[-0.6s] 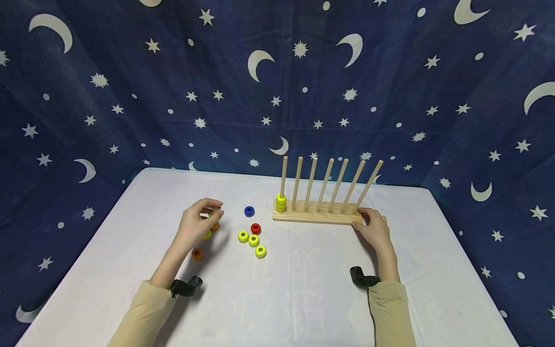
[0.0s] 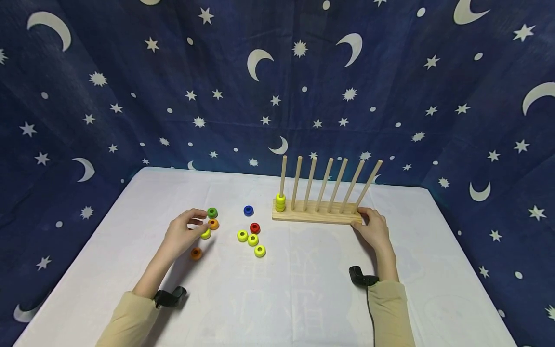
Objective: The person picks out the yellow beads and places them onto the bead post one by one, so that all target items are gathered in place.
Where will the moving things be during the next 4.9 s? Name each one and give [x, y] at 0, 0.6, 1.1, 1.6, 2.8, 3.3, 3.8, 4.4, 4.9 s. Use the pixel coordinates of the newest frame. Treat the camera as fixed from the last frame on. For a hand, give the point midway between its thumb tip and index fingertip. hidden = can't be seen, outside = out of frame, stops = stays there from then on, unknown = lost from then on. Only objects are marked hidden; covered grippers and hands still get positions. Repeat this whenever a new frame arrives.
yellow bead: [206, 234] [205, 233] [205, 232] [205, 233] [200, 229] [201, 227] [199, 220] [203, 208] [208, 196]
left hand: [209, 220] [207, 230] [206, 232] [206, 235] [201, 232] [201, 229] [200, 220] [204, 209] [209, 197]

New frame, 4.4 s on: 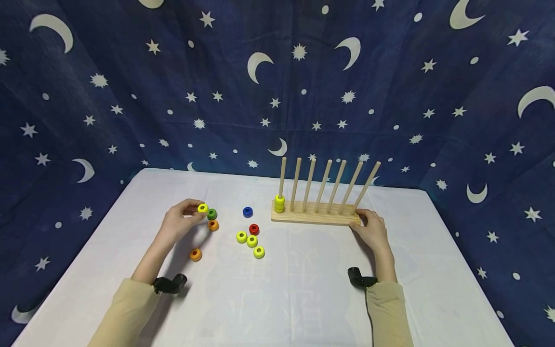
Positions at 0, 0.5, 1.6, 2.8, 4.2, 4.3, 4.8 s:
yellow bead: [203, 208] [208, 196] [231, 176] [255, 159] [282, 152] stops
left hand: [204, 209] [209, 198] [232, 176] [257, 160] [285, 152] stops

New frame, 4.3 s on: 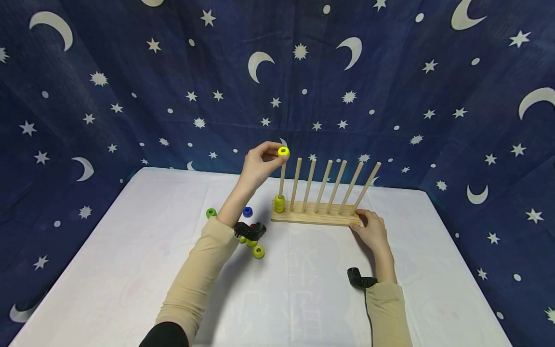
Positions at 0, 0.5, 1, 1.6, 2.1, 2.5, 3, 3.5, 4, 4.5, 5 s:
yellow bead: [284, 152] [285, 153] [285, 157] [284, 168] [280, 195] stops
left hand: [286, 153] [288, 154] [288, 156] [288, 155] [285, 157] [275, 163] [262, 172] [251, 188] [246, 206] [241, 217] [239, 223]

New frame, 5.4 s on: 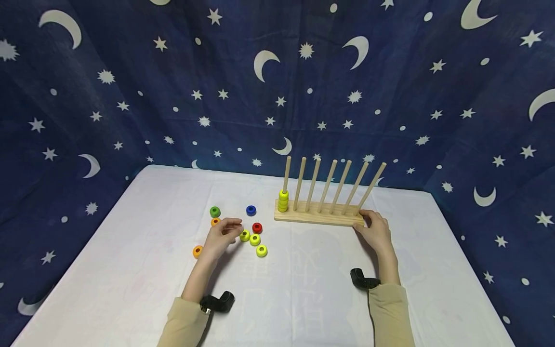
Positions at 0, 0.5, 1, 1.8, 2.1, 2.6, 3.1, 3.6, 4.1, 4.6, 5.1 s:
yellow bead: [245, 235] [245, 235] [245, 235] [244, 234] [245, 235] [245, 235] [244, 235] [242, 231] [241, 229] [237, 222] [237, 214]
left hand: [242, 226] [243, 232] [244, 236] [246, 237] [246, 238] [246, 239] [246, 238] [244, 234] [242, 231] [240, 224] [240, 214]

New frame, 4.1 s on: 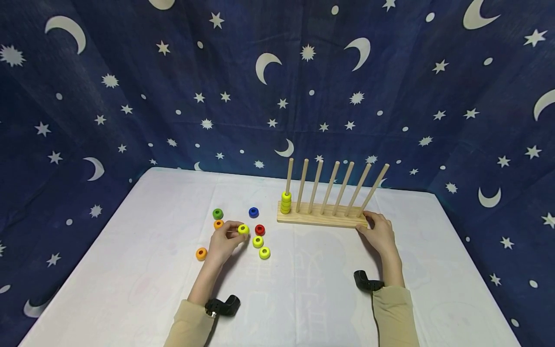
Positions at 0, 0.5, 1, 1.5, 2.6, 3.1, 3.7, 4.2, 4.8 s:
yellow bead: [244, 230] [240, 224] [240, 215] [244, 204] [266, 180] [273, 169] [281, 159] [286, 154] [290, 155]
left hand: [245, 232] [243, 226] [242, 216] [246, 205] [269, 180] [276, 169] [284, 159] [290, 155] [293, 154]

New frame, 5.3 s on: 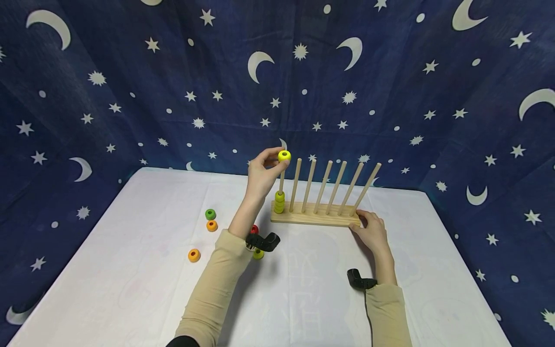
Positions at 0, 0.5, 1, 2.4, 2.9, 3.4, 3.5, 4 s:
yellow bead: [284, 156] [284, 159] [284, 162] [281, 191] stops
left hand: [287, 156] [287, 159] [287, 160] [278, 173] [273, 190] [264, 209] [262, 212] [253, 225]

